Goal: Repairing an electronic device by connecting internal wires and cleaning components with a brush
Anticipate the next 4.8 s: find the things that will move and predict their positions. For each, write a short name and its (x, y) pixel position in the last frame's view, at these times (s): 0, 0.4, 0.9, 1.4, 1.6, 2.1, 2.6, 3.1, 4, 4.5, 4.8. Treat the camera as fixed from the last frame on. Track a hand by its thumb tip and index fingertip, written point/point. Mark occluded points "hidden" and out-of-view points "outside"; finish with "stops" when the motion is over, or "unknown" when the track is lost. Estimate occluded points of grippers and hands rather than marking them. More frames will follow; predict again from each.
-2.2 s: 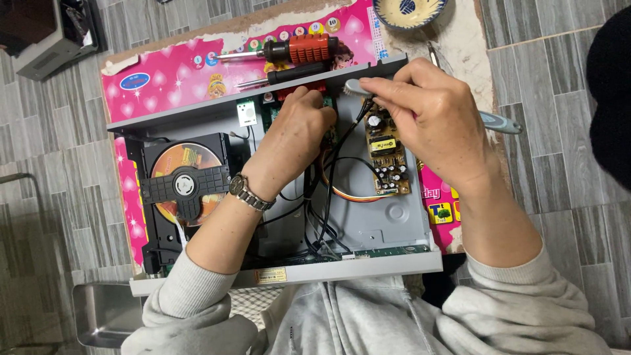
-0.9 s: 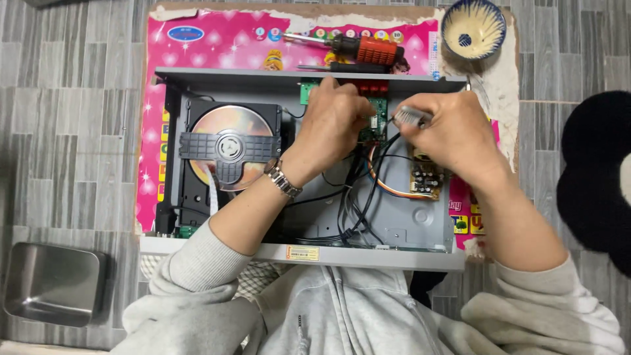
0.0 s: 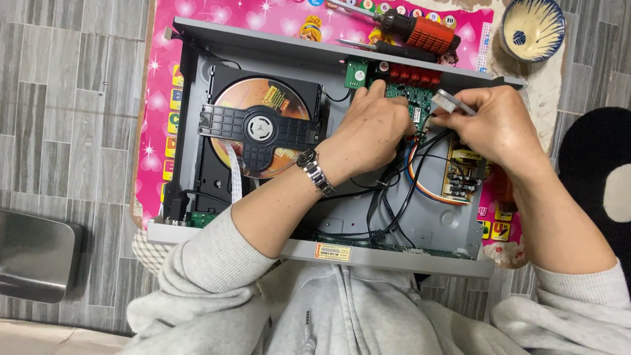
left hand: (381, 135)/(399, 144) (411, 133)/(401, 139) (410, 126)/(423, 116) (410, 122)/(419, 119) (410, 123)/(418, 119) (414, 123)/(420, 112) (413, 123)/(425, 115) (416, 123)/(427, 115) (412, 120)/(417, 120) (409, 121)/(411, 123) (407, 123)/(410, 123)

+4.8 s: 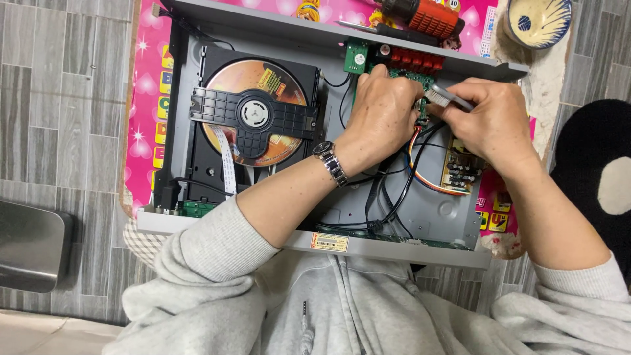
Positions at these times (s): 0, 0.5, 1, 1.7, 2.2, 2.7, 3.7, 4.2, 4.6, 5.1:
grey toothbrush: (456, 100) (459, 100) (461, 101) (493, 100) (533, 88) (549, 94) (552, 97) (549, 100) (551, 99) (528, 103)
left hand: (407, 110)/(410, 110) (404, 110)/(409, 113) (416, 103)/(413, 105) (454, 106)/(461, 97) (410, 101)/(414, 100) (412, 101)/(409, 89) (428, 101)/(424, 112) (428, 106)/(420, 111) (430, 100)/(426, 93) (426, 118)/(415, 120)
right hand: (434, 104)/(435, 99) (432, 105)/(435, 97) (440, 106)/(436, 100) (477, 104)/(462, 97) (507, 70)/(500, 95) (523, 77)/(516, 100) (518, 80)/(522, 108) (518, 80)/(522, 106) (520, 82)/(521, 101) (503, 100)/(500, 90)

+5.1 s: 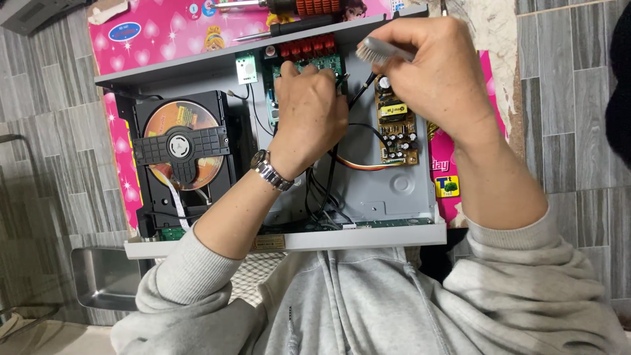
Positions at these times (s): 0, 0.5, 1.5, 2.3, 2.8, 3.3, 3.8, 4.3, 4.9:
grey toothbrush: (400, 53) (407, 82) (407, 82) (402, 83) (386, 75) (358, 81) (351, 86) (353, 99) (352, 95)
left hand: (336, 99)/(325, 104) (342, 95)/(335, 100) (332, 103)/(340, 100) (342, 92)/(333, 90) (340, 95)/(344, 91) (313, 104)/(322, 103) (325, 98)/(310, 111) (329, 97)/(315, 116) (303, 105)/(313, 106)
right hand: (374, 61)/(363, 52) (386, 81)/(346, 46) (381, 80)/(354, 47) (363, 76)/(347, 69) (357, 75)/(355, 82) (345, 98)/(340, 90) (353, 91)/(333, 96) (352, 86)/(331, 96) (332, 105)/(317, 103)

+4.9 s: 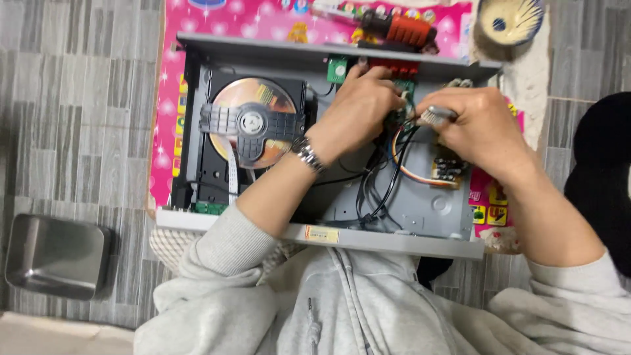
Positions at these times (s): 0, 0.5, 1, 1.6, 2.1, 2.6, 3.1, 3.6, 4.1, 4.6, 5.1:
grey toothbrush: (446, 114) (469, 99) (459, 124) (479, 100) (468, 101) (470, 102) (490, 94) (471, 103) (483, 98) (477, 110) (473, 125)
left hand: (381, 114)/(390, 118) (414, 127)/(421, 120) (394, 125)/(397, 114) (393, 117)/(396, 117) (394, 117)/(397, 115) (395, 118)/(397, 115) (395, 116)/(398, 114) (402, 127)/(406, 121) (403, 126)/(405, 124) (403, 117)/(406, 116) (406, 114)/(403, 110)
right hand: (421, 119)/(411, 114) (426, 103)/(425, 70) (451, 112)/(433, 101) (438, 97)/(428, 97) (431, 103)/(419, 107) (433, 106)/(421, 107) (447, 97)/(436, 101) (429, 120)/(422, 121) (434, 115)/(426, 116) (449, 107)/(440, 102) (450, 121)/(443, 104)

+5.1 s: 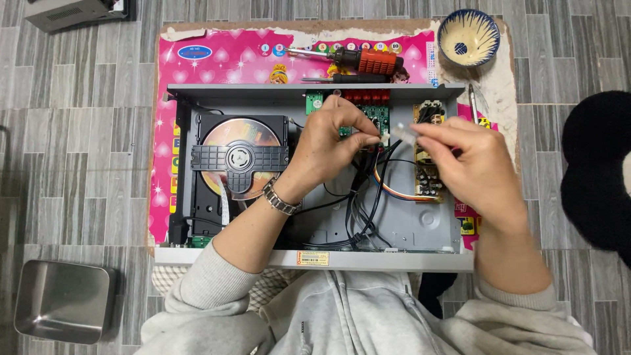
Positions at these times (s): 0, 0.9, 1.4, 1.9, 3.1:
grey toothbrush: (439, 144) (403, 122) (470, 169) (424, 197) (388, 221)
left hand: (379, 139)/(375, 135) (368, 130)/(374, 129) (379, 124)/(386, 132) (376, 125)/(391, 132) (385, 125)/(398, 101)
right hand: (419, 142)/(409, 128) (390, 132)/(381, 120) (490, 112)/(464, 120) (404, 184)/(396, 181) (403, 127)/(389, 121)

